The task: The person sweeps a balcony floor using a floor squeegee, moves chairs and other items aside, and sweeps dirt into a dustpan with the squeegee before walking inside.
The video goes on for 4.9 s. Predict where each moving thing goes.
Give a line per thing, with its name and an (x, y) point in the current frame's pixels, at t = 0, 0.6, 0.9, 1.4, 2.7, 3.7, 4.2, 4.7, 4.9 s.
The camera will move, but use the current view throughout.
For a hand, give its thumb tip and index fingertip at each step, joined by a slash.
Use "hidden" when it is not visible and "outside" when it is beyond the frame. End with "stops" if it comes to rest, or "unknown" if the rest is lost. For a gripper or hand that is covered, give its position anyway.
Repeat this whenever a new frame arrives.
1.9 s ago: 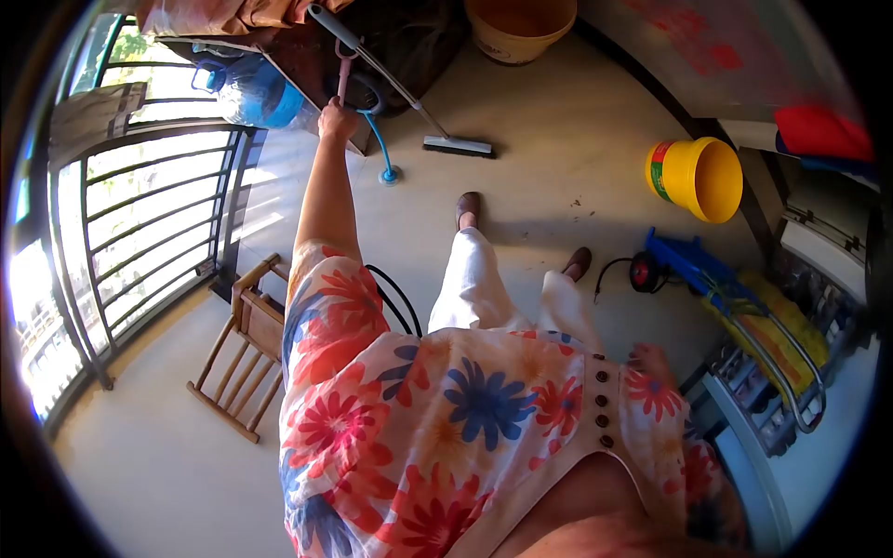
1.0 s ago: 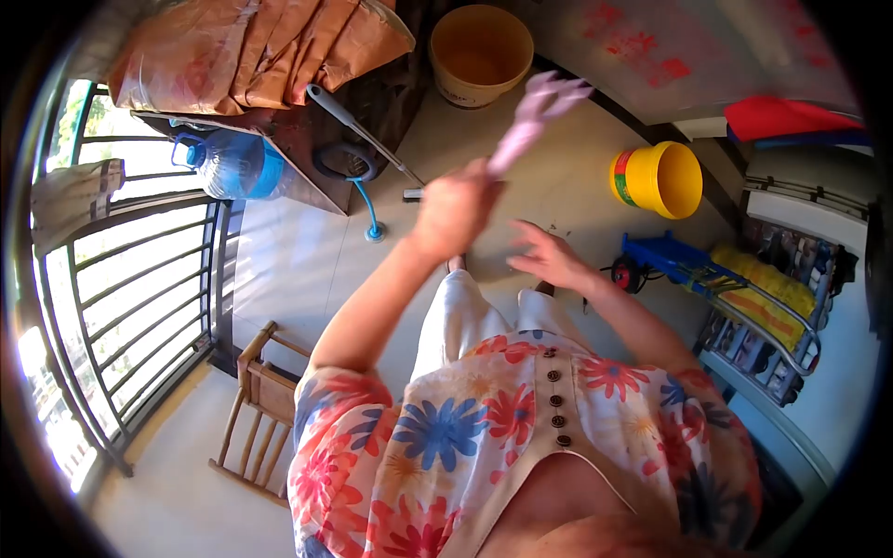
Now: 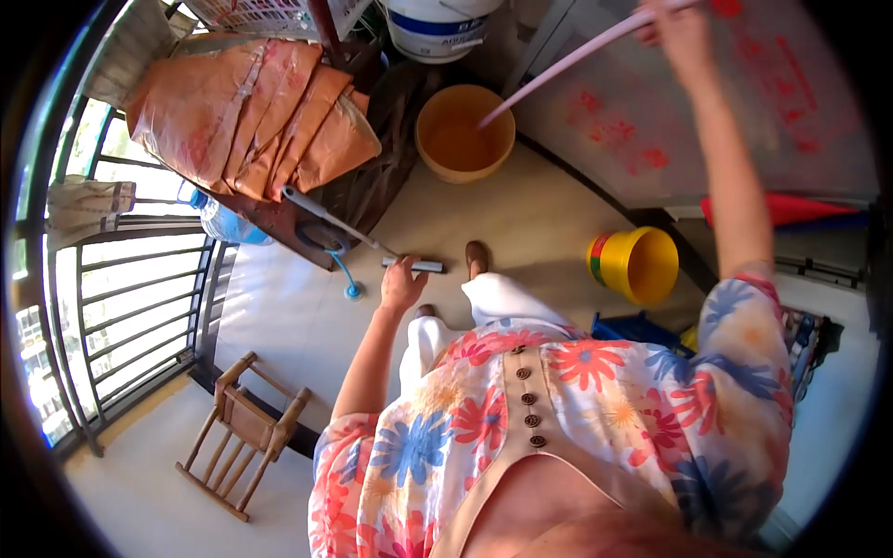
pink forked clothes pole: (593, 45) (526, 55) (526, 45) (518, 27) hidden (597, 62) stops
light blue squeegee broom: (360, 236) (360, 236) (360, 236) (360, 236) (360, 238) (377, 249) stops
blue folding hand trolley: (639, 331) (639, 331) (639, 331) (639, 331) (639, 331) (639, 331) (678, 353) (662, 342) (665, 351)
left hand: (425, 275)/(419, 259) (407, 305)/(397, 297) (407, 303)/(397, 296) (406, 312)/(395, 307) (327, 207)/(321, 207) (564, 372)/(570, 355) (691, 415)/(703, 397) (704, 394)/(694, 394) (731, 403)/(726, 405)
right hand: outside/(637, 6) (518, 52)/(522, 59) (520, 46)/(524, 54) (511, 26)/(513, 35) (524, 354)/(522, 354) (600, 472)/(596, 467) (623, 479)/(619, 477) (662, 466)/(658, 465) (681, 450)/(678, 447)

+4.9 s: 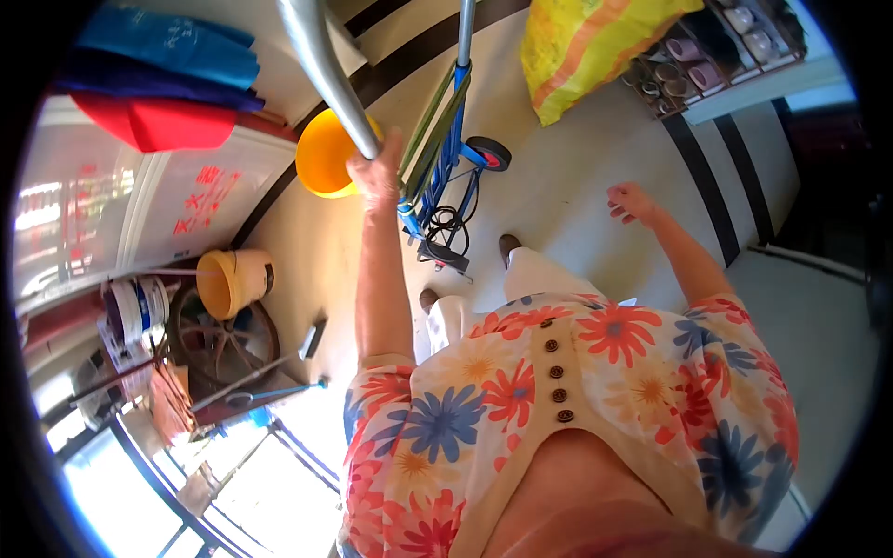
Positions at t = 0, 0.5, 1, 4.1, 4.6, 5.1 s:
blue folding hand trolley: (440, 153) (341, 259) (313, 301) hidden (192, 280) (291, 372)
left hand: (394, 133)/(390, 152) (166, 402)/(183, 419) (217, 551)/(215, 541) unknown
right hand: (609, 194)/(606, 193) (383, 188)/(368, 145) (263, 254)/(257, 243) unknown

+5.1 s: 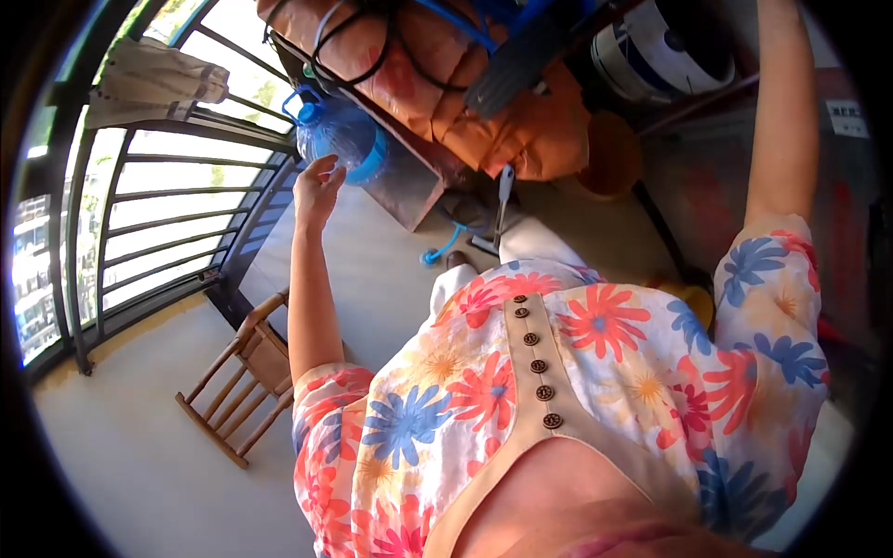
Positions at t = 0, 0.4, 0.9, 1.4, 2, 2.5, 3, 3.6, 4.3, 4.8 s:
light blue squeegee broom: (501, 212) (501, 212) (515, 236) (573, 327) (539, 258) (555, 350) (540, 294) (612, 308) (534, 329) (514, 361)
blue folding hand trolley: (495, 28) (481, 26) (463, 25) stops
blue cane with dark loop handle: (459, 230) (459, 230) (459, 230) (459, 230) (459, 230) (453, 217) (463, 246) (460, 208) (460, 208) (446, 240)
left hand: (342, 170)/(334, 158) (460, 230)/(456, 215) (532, 225)/(515, 217) (567, 357)/(576, 345) (459, 322)/(459, 313) (454, 193)/(459, 176) (454, 236)/(454, 227) (445, 198)/(440, 187) (444, 197)/(441, 187) (427, 252)/(423, 243)

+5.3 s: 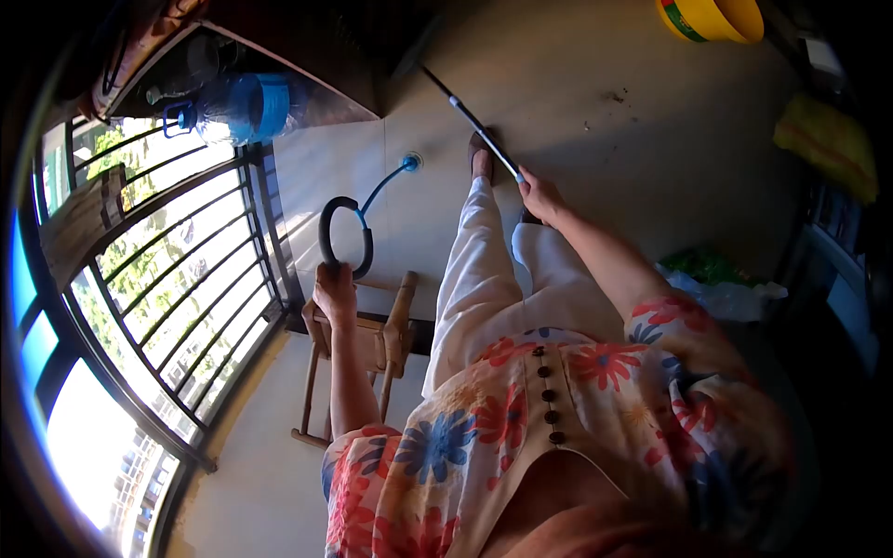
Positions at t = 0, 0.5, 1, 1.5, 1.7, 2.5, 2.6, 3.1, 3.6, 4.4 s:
light blue squeegee broom: (466, 114) (445, 183) (377, 250) (456, 236) (479, 252) (317, 259) (319, 277) (436, 161) (553, 112) (463, 111)
blue cane with dark loop handle: (361, 213) (383, 306) (379, 322) (377, 323) (376, 328) (383, 327) (387, 324) (368, 197) (358, 25) (358, 10)
left hand: (343, 265)/(338, 273) (372, 346)/(370, 351) (373, 364)/(371, 364) (371, 370)/(366, 367) (367, 374)/(363, 371) (382, 385)/(377, 382) (378, 378)/(372, 374) (333, 258)/(332, 252) (300, 37)/(303, 30) (297, 36)/(297, 31)
right hand: (522, 183)/(521, 167) (532, 240)/(529, 223) (471, 285)/(462, 265) (539, 299)/(537, 279) (567, 332)/(569, 309) (374, 262)/(354, 247) (367, 288)/(351, 265) (580, 217)/(541, 172) (700, 201)/(668, 157) (641, 141)/(591, 109)

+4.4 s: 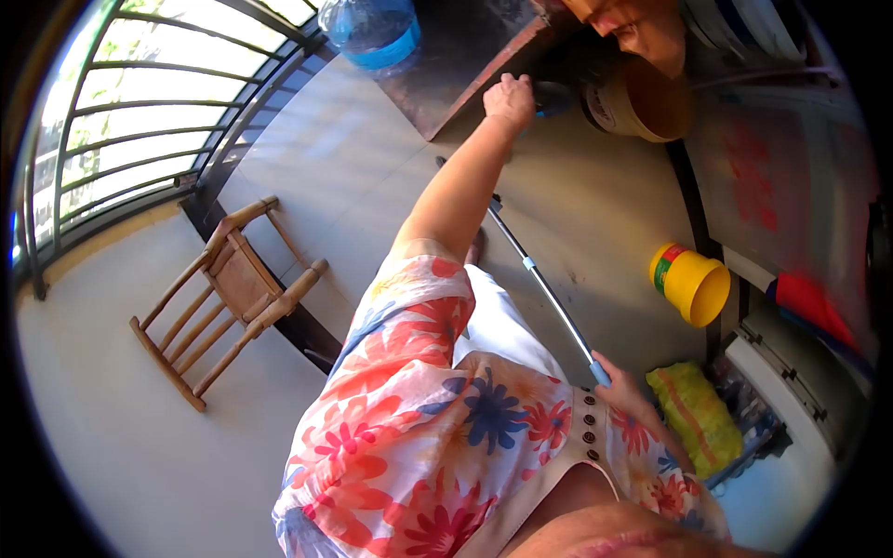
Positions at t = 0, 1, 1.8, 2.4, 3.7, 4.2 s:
light blue squeegee broom: (534, 272) (251, 135) (227, 162) (241, 155) (192, 223) (191, 219)
blue cane with dark loop handle: (544, 103) (437, 130) stops
large bamboo chair: (226, 293) (226, 293) (226, 293) (226, 293) (235, 313) (248, 341)
left hand: (521, 93)/(523, 86) (265, 292)/(263, 281) (279, 294)/(279, 286) (148, 363)/(138, 367) (178, 381)/(175, 382) (187, 404)/(186, 413)
right hand: (602, 384)/(597, 350) (264, 180)/(271, 154) (246, 215)/(252, 190) (274, 204)/(275, 178) (210, 224)/(208, 209) (192, 188)/(198, 185)

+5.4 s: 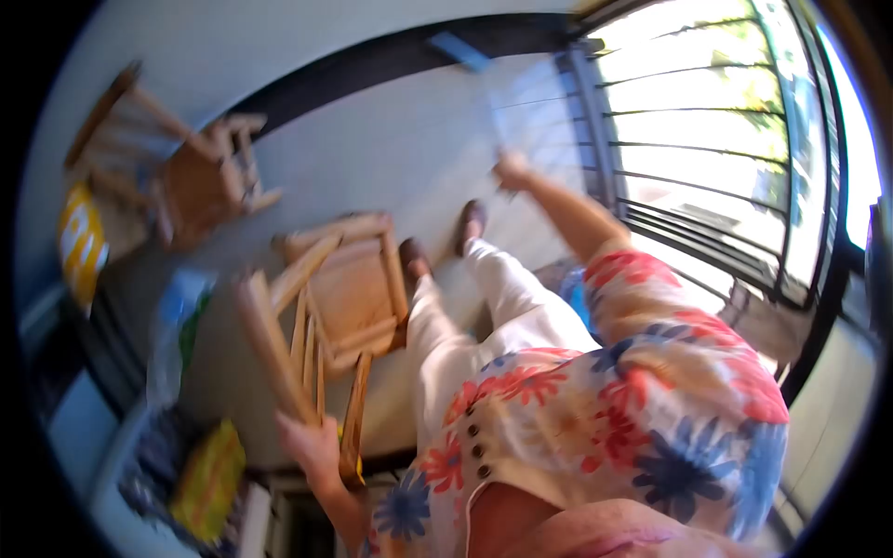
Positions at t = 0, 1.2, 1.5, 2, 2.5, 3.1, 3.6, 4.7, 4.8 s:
light blue squeegee broom: (493, 119) (581, 234) (605, 207) (480, 285) (580, 231) (484, 324) (538, 296) (422, 410) (403, 422)
large bamboo chair: (324, 314) (318, 193) (354, 120) (343, 112) (346, 108) (337, 105) stops
left hand: (321, 419)/(280, 405) (356, 265)/(332, 205) (361, 78)/(366, 31) (301, 29)/(309, 4) (294, 17)/outside (344, 157)/(358, 127) (357, 389)/(353, 368) (346, 466)/(339, 456) (351, 466)/(344, 456)
right hand: (492, 174)/(497, 157) (613, 322)/(605, 291) (623, 299)/(621, 271) (490, 387)/(494, 356) (563, 298)/(574, 281) (486, 414)/(492, 390) (535, 355)/(541, 332) (457, 459)/(459, 435) (448, 466)/(447, 442)

